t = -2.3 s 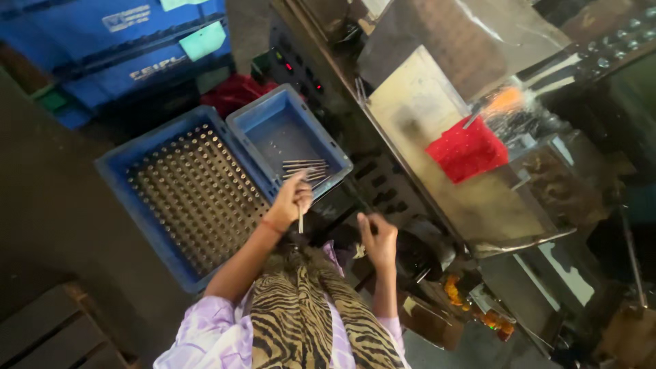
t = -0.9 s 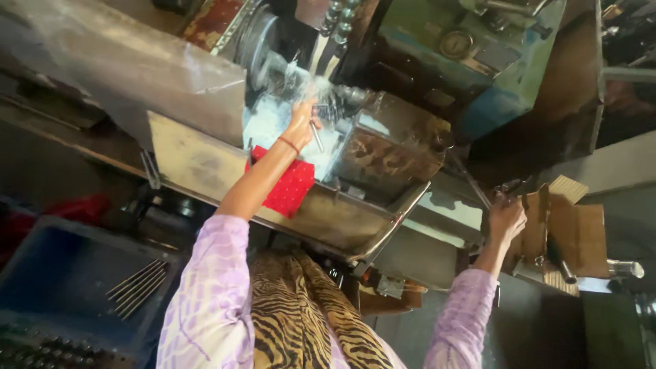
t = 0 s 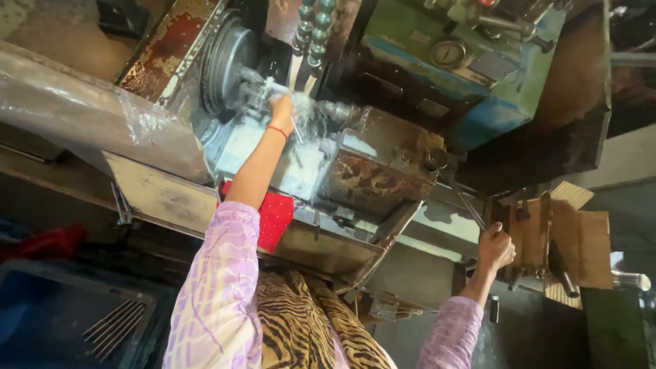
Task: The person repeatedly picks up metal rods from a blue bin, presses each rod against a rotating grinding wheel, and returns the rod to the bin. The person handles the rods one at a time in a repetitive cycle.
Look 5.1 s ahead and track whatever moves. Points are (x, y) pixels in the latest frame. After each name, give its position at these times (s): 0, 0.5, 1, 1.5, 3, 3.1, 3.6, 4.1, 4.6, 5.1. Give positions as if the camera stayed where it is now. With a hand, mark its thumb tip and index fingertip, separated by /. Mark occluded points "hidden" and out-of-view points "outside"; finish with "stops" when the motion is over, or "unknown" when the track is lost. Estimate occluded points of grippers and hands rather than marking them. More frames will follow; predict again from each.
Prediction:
steel rod: (296, 129) (298, 127) (297, 121) (311, 95) (293, 96) (294, 96) (291, 104) (291, 104) hidden hidden
steel rod: hidden (297, 96) (289, 103) (306, 98) (282, 97) (284, 98) (243, 137) (130, 300) outside outside
metal ring clamp with screw stem: hidden hidden hidden (289, 76) (269, 85) (270, 85) (268, 96) (268, 96) hidden hidden
metal ring clamp with screw stem: (269, 87) (269, 87) (271, 87) (281, 77) (260, 91) (260, 89) (236, 122) (129, 295) outside outside
long steel lever: (469, 207) (471, 207) (469, 212) (471, 205) (468, 206) (470, 206) (473, 221) stops
left hand: (291, 87)/(286, 86) (290, 86)/(287, 84) (287, 85)/(282, 81) (306, 77)/(296, 72) (287, 82)/(266, 76) (287, 81)/(267, 76) (257, 129)/(256, 136) (147, 289)/(127, 296) outside outside
right hand: (499, 219)/(494, 234) (500, 218)/(495, 232) (494, 224)/(490, 237) (502, 217)/(496, 229) (490, 221)/(490, 233) (493, 223)/(494, 235) (389, 328)/(379, 327) (324, 320)/(326, 317) outside outside

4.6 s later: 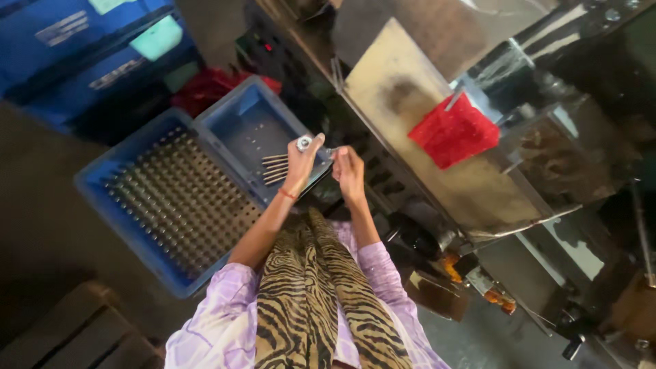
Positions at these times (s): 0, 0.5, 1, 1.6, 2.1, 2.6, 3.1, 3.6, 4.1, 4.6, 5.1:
steel rod: (303, 149) (264, 167) (243, 167) (269, 190) (265, 188) (265, 188) hidden hidden hidden hidden hidden
steel rod: hidden hidden hidden hidden hidden (226, 209) (271, 203) (283, 200) (286, 210) (298, 222) (294, 243)
metal ring clamp with screw stem: (305, 144) (264, 164) (241, 166) (323, 169) (322, 202) (283, 198) (280, 198) (295, 195) (295, 206) (307, 215) (317, 224)
left hand: (321, 135)/(316, 150) (283, 155)/(271, 170) (258, 149)/(254, 168) (265, 198)/(267, 196) (223, 219)/(221, 224) (210, 175)/(223, 174) (287, 207)/(287, 190) (299, 209)/(300, 194) (309, 219)/(305, 210) (318, 230)/(316, 223) (331, 236)/(325, 231)
right hand: (344, 148)/(335, 158) (301, 166)/(292, 173) (268, 170)/(268, 165) (339, 187)/(342, 181) (333, 218)/(337, 211) (301, 212)/(304, 204) (304, 216)/(304, 207) (335, 210)/(318, 221) (315, 228)/(323, 224) (308, 259)/(321, 260) (333, 269)/(355, 275)

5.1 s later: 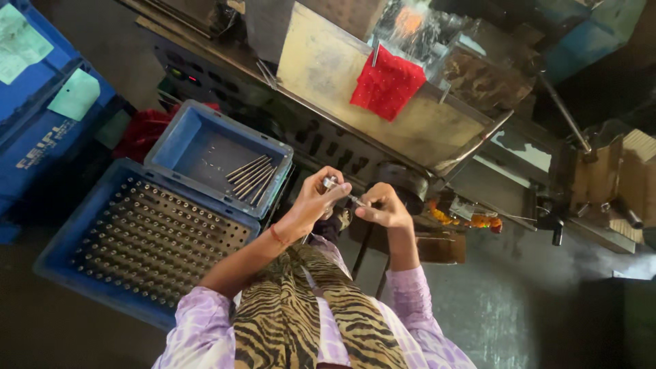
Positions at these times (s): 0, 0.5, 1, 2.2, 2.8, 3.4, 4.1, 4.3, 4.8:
steel rod: (320, 205) (302, 204) (276, 161) (420, 26) (416, 24) (415, 24) (417, 23) (418, 15) outside
metal ring clamp with screw stem: (331, 183) (323, 170) (294, 121) hidden hidden hidden hidden hidden outside
long steel lever: (565, 113) (565, 113) (565, 113) (567, 101) (565, 99) (567, 102) (567, 98) (563, 97) (567, 90)
left hand: (348, 184)/(341, 184) (329, 169)/(327, 171) (302, 123)/(295, 116) outside outside outside outside outside outside
right hand: (359, 214)/(378, 213) (340, 189)/(350, 197) (419, 127)/(424, 138) (601, 97)/(592, 113) (605, 96)/(592, 114) (602, 99)/(592, 116) (600, 97)/(591, 112) (596, 101)/(587, 116) (606, 95)/(594, 111)

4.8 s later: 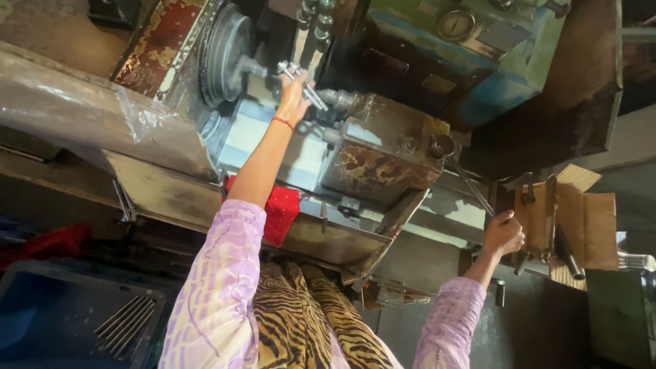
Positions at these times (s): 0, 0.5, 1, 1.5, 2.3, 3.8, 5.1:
steel rod: (305, 94) (295, 95) (295, 96) (287, 93) (286, 91) (127, 301) outside
steel rod: (311, 93) (301, 93) (301, 94) (293, 89) (295, 85) (264, 126) hidden
metal ring clamp with screw stem: (284, 70) (271, 81) (271, 78) (261, 84) (259, 83) (126, 283) outside
metal ring clamp with screw stem: (292, 69) (279, 78) (281, 76) (271, 77) (269, 76) (235, 118) hidden
long steel lever: (475, 191) (473, 191) (474, 190) (473, 189) (469, 193) (476, 212) (476, 212)
small metal snap gauge: (350, 208) (350, 208) (350, 208) (350, 208) (350, 208) (336, 195) (166, 325)
left hand: (307, 68)/(297, 63) (296, 75)/(281, 69) (296, 74)/(286, 68) (282, 71)/(270, 65) (279, 70)/(266, 62) (111, 281)/(131, 301) outside
right hand: (513, 206)/(504, 219) (512, 206)/(505, 217) (513, 205)/(503, 218) (513, 205)/(506, 217) (499, 212)/(494, 222) (305, 218)/(318, 217) outside

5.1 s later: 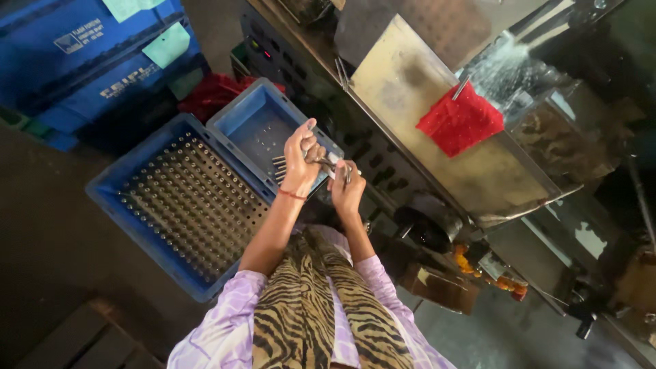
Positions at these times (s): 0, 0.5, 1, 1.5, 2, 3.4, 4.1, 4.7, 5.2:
steel rod: (323, 162) (331, 164) (351, 163) (306, 158) (326, 155) (301, 143) (292, 185) hidden hidden
metal ring clamp with screw stem: (306, 149) (307, 151) (327, 145) (297, 126) (328, 148) (305, 136) (400, 176) (375, 193) (346, 185)
small metal snap gauge: (338, 168) (353, 170) (373, 174) (532, 150) hidden hidden hidden hidden hidden
left hand: (307, 129)/(313, 124) (310, 142)/(318, 132) (333, 130)/(334, 124) (318, 125)/(313, 128) (343, 141)/(336, 154) (318, 129)/(317, 143) (283, 197)/(279, 196) (252, 230)/(250, 233) (331, 190)/(337, 173)
right hand: (340, 164)/(337, 167) (358, 164)/(357, 172) (386, 170)/(372, 177) (531, 138)/(538, 147) (362, 157)/(354, 165) (323, 147)/(327, 142) (412, 193)/(414, 191) (386, 209)/(388, 204) (365, 200)/(363, 192)

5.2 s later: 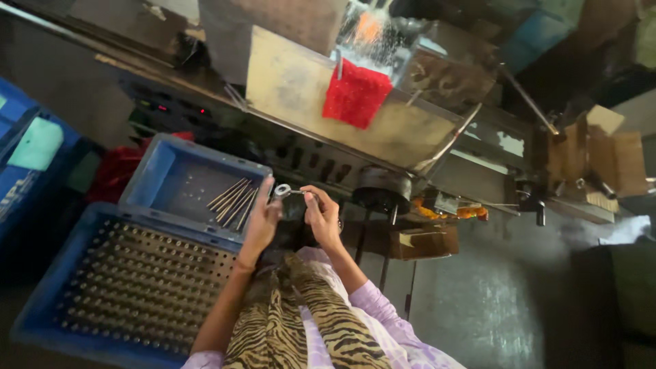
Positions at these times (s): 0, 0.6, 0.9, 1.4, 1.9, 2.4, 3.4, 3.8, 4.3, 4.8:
steel rod: (275, 205) (268, 209) (296, 196) (290, 222) (304, 188) (297, 213) (358, 125) (403, 61) (384, 22) (384, 11)
metal ring clamp with screw stem: (285, 191) (299, 234) (300, 187) (307, 186) (307, 180) (311, 171) (360, 121) (419, 25) (376, 0) outside
left hand: (273, 202)/(273, 184) (293, 230)/(309, 218) (312, 194)/(306, 188) (313, 186)/(309, 196) (321, 187)/(312, 174) (322, 173)/(319, 173) (377, 124)/(368, 123) (427, 21)/(428, 26) outside outside
right hand: (308, 196)/(303, 190) (317, 213)/(311, 217) (332, 189)/(323, 197) (328, 190)/(326, 196) (340, 182)/(330, 192) (344, 180)/(339, 180) (382, 136)/(380, 135) (502, 64)/(506, 76) (559, 95)/(554, 115) (564, 96)/(558, 109)

